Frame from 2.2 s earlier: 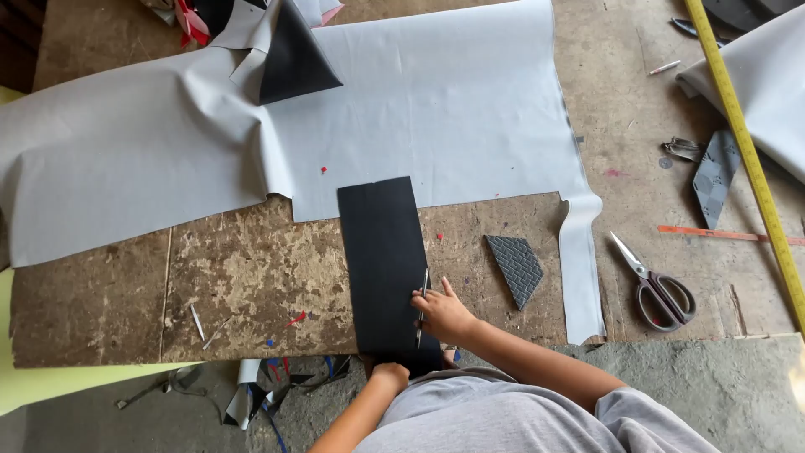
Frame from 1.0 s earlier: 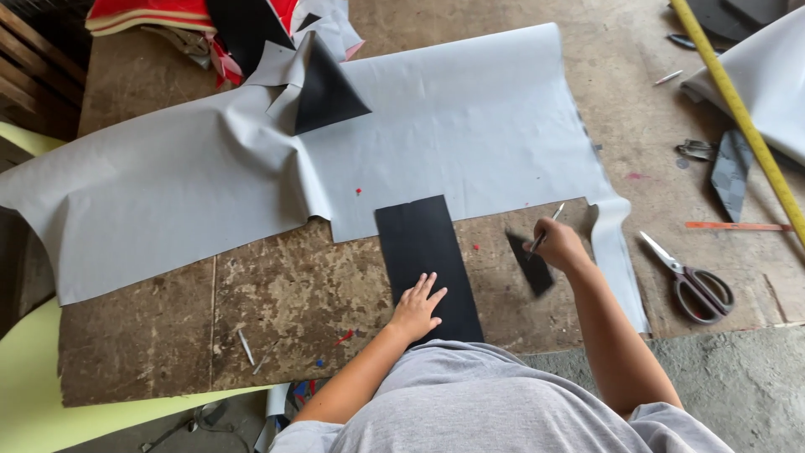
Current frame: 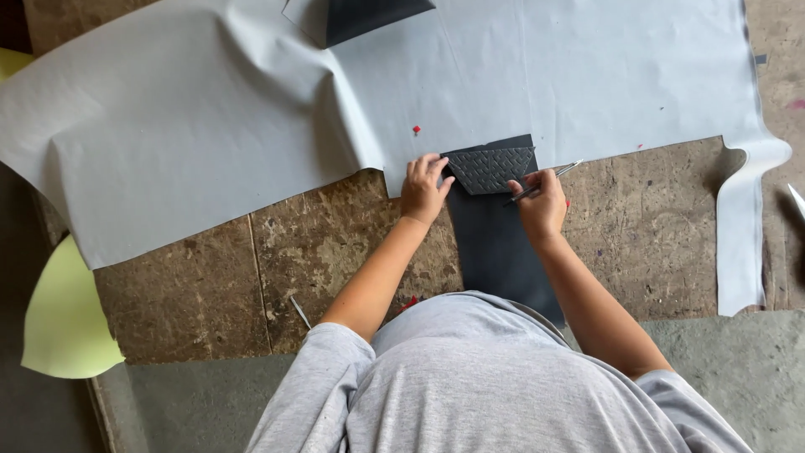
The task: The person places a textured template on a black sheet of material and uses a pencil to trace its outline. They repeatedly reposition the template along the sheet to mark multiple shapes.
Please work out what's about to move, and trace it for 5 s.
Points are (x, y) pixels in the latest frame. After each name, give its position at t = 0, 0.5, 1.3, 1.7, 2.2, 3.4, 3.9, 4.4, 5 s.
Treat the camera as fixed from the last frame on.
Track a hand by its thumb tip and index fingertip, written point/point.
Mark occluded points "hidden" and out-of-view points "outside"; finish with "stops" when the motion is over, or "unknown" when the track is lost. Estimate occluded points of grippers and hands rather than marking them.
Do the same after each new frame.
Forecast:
textured trapezoid template: (491, 170) (487, 162) (484, 166) (485, 164) (489, 163) (497, 161) (501, 158) (505, 157) (499, 161)
black and silver pencil: (543, 182) (534, 169) (532, 158) (533, 157) (547, 164) (535, 166) (504, 194) (468, 172) (501, 191)
left hand: (451, 178)/(446, 160) (446, 167)/(450, 155) (445, 163)/(450, 156) (445, 162)/(449, 155) (445, 164)/(451, 155) (479, 148)/(492, 154) (465, 156)/(512, 147) (497, 147)/(506, 140) (503, 143)/(501, 142)
right hand: (508, 182)/(531, 183) (495, 188)/(521, 161) (503, 188)/(513, 154) (504, 187)/(514, 152) (509, 180)/(526, 157) (508, 183)/(518, 162) (481, 189)/(480, 177) (454, 169)/(454, 163) (486, 188)/(484, 185)

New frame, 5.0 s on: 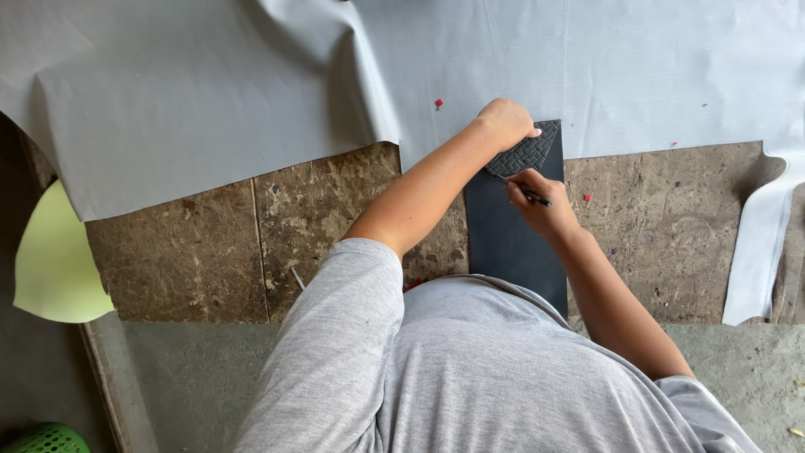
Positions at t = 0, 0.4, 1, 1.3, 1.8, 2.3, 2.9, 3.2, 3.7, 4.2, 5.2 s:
textured trapezoid template: (522, 152) (521, 149) (521, 146) (521, 147) (515, 181) (490, 185) (515, 178) (507, 162) stops
black and silver pencil: (525, 190) (521, 187) (589, 139) (584, 139) (623, 207) (535, 208) (566, 192) (555, 166) (562, 171) (570, 177) (570, 172)
left hand: (529, 134)/(526, 132) (535, 133)/(525, 133) (533, 132)/(525, 134) (532, 133)/(526, 134) (499, 187)/(508, 162) (465, 172)/(485, 155) (466, 198)/(467, 179) (465, 191)/(468, 178) stops
right hand: (510, 185)/(507, 181) (511, 184)/(507, 179) (580, 134)/(572, 132) (579, 131)/(569, 132) (614, 178)/(604, 179) (506, 229)/(520, 210) (532, 207)/(552, 189) (532, 182)/(540, 166) (536, 184)/(545, 167) (548, 182)/(551, 174) (548, 177)/(552, 169)

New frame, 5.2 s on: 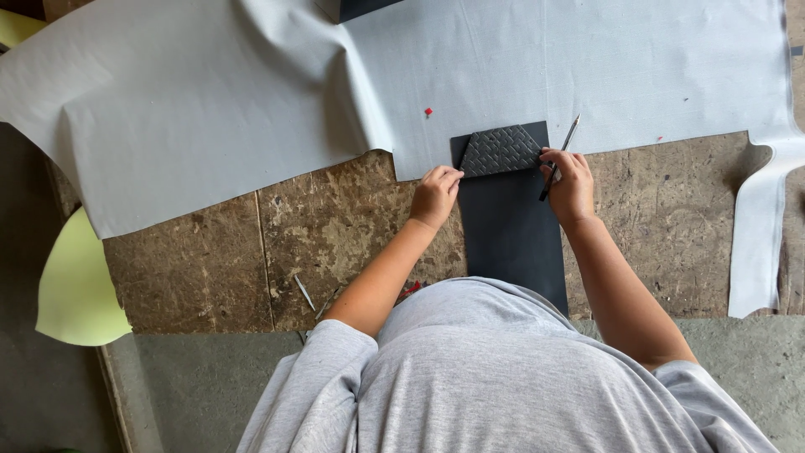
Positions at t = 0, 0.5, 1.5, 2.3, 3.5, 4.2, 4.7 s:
textured trapezoid template: (501, 151) (501, 152) (506, 150) (494, 147) (501, 145) (511, 146) (511, 197)
black and silver pencil: (560, 159) (560, 160) (559, 160) (478, 124) (550, 126) (563, 161) (592, 211)
left hand: (458, 180)/(463, 175) (457, 181)/(465, 178) (497, 170)/(502, 163) (513, 179)/(519, 158) (512, 179)/(520, 161) (497, 164)/(490, 120) (489, 240)/(493, 214)
right hand: (540, 166)/(542, 157) (539, 168)/(542, 159) (540, 168)/(541, 159) (466, 132)/(467, 134) (534, 114)/(537, 123) (549, 156)/(553, 153) (543, 223)/(564, 209)

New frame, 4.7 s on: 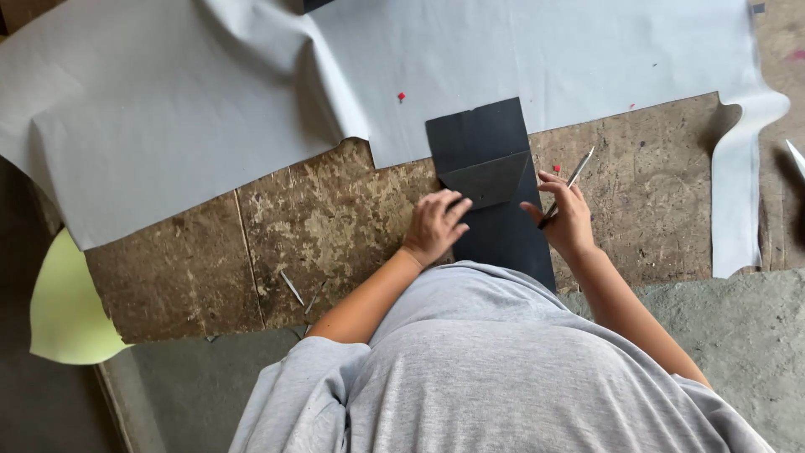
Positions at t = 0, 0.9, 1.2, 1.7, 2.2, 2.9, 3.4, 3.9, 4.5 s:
textured trapezoid template: (487, 180) (481, 178) (480, 177) (482, 176) (484, 175) (498, 171) (501, 166) (489, 168) (495, 171)
black and silver pencil: (566, 187) (537, 172) (537, 170) (548, 148) (543, 150) (519, 204) (474, 192) (504, 205) (517, 214)
left hand: (469, 225)/(471, 199) (455, 192)/(444, 169) (455, 190)/(444, 167) (453, 188)/(444, 167) (459, 181)/(451, 168) (481, 171)/(499, 154) (512, 169)/(497, 154) (485, 161)/(501, 156) (473, 177)/(512, 161)
right hand: (519, 203)/(539, 187) (495, 199)/(512, 172) (495, 198)/(512, 171) (513, 192)/(522, 154) (514, 192)/(519, 160) (510, 201)/(501, 192) (459, 186)/(456, 181) (499, 206)/(496, 199) (512, 220)/(507, 209)

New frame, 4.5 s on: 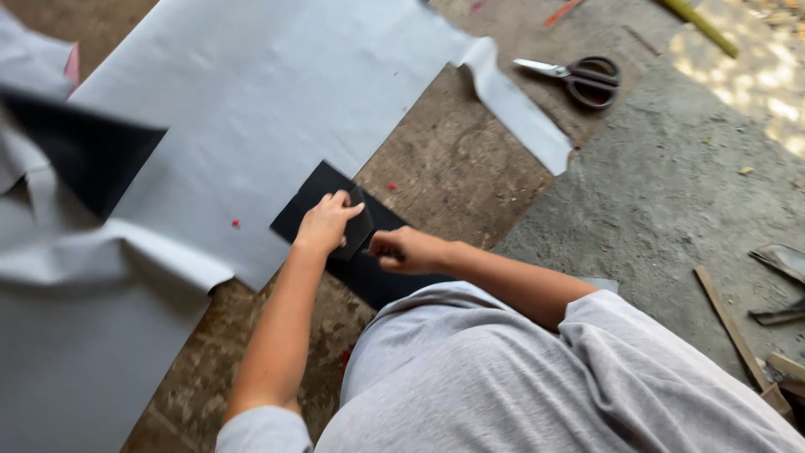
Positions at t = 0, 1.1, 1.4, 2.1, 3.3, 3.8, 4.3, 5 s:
textured trapezoid template: (353, 226) (342, 232) (342, 231) (349, 244) (385, 276) (343, 252) stops
black and silver pencil: (382, 253) (395, 207) (376, 191) (414, 213) (429, 228) (389, 212) stops
left hand: (340, 244)/(359, 210) (338, 224)/(358, 217) (339, 222)/(358, 216) (361, 266)/(330, 232) (382, 315)/(370, 303) (346, 286)/(343, 278) stops
right hand: (382, 261)/(373, 255) (390, 212)/(385, 216) (373, 196)/(370, 195) (398, 213)/(392, 211) (427, 269)/(428, 250) (382, 238)/(387, 232) stops

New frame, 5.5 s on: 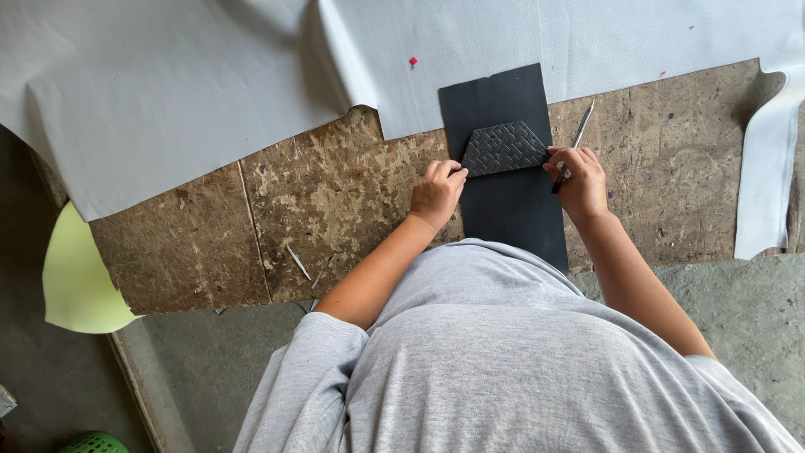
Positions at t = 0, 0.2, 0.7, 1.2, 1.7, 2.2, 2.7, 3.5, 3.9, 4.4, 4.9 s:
textured trapezoid template: (504, 148) (504, 148) (501, 142) (493, 147) (495, 138) (500, 140) (505, 138) (510, 223) (506, 175) (490, 166) (495, 172)
black and silver pencil: (574, 147) (573, 147) (579, 124) (466, 134) (511, 87) (549, 105) (564, 123) (550, 204) (540, 182) (540, 161) (542, 159)
black rectangular sheet: (504, 176) (504, 176) (504, 176) (504, 176) (504, 176) (504, 176) (508, 166) (500, 157) stops
left hand: (463, 181)/(466, 174) (485, 185)/(483, 167) (527, 202)/(517, 158) (527, 198)/(517, 159) (523, 196)/(517, 157) (524, 196)/(517, 157) (453, 95)/(456, 75) (441, 74)/(440, 66) (464, 184)/(463, 171) (479, 197)/(464, 160) (484, 201)/(469, 156)
right hand: (541, 161)/(551, 161) (540, 162)/(550, 161) (548, 140)/(551, 128) (455, 141)/(459, 146) (494, 88)/(500, 93) (534, 101)/(536, 107) (556, 128)/(544, 118) (521, 233)/(534, 211) (529, 190)/(529, 194) (508, 199)/(526, 170) (509, 198)/(527, 166)

